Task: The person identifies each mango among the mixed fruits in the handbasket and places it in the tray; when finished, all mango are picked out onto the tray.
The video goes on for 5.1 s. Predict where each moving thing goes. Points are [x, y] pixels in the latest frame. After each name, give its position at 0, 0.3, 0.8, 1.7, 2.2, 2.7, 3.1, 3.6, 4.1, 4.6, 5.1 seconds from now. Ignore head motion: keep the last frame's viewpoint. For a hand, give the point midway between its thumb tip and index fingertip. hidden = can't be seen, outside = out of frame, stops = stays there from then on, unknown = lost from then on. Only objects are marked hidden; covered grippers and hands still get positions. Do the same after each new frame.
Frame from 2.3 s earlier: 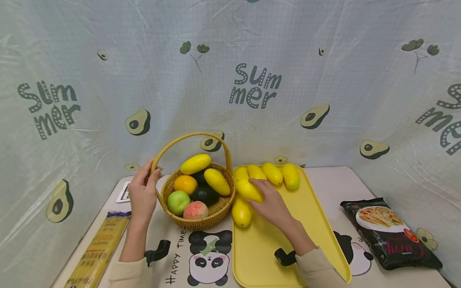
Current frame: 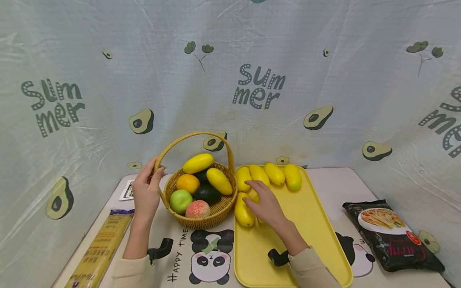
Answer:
yellow mango: [219, 181] [219, 181] [219, 180] [213, 178] [215, 179] [222, 184] [230, 186] [252, 184] [282, 190] [284, 201] [284, 204]
right hand: [241, 190] [230, 185] [216, 179] [209, 176] [211, 178] [218, 182] [228, 186] [251, 186] [281, 190] [278, 204] [276, 206]

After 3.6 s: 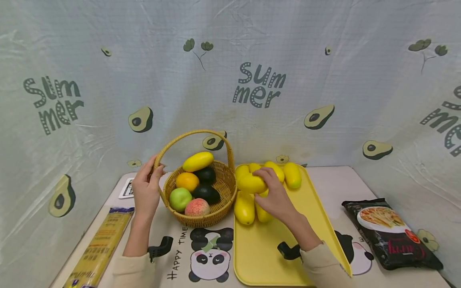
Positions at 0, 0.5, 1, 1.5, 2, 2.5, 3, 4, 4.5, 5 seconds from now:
yellow mango: [251, 183] [282, 189] [283, 200] stops
right hand: [250, 185] [280, 189] [277, 203] [276, 205] [269, 197] [237, 185] [213, 173] [195, 165] stops

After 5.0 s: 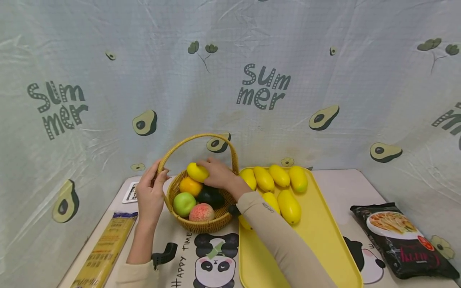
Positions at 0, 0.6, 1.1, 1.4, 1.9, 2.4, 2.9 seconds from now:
yellow mango: [198, 172] [206, 179] [218, 186] [232, 187] [273, 188] [308, 198] [312, 206]
right hand: [197, 172] [205, 178] [217, 187] [230, 188] [269, 188] [304, 198] [307, 204]

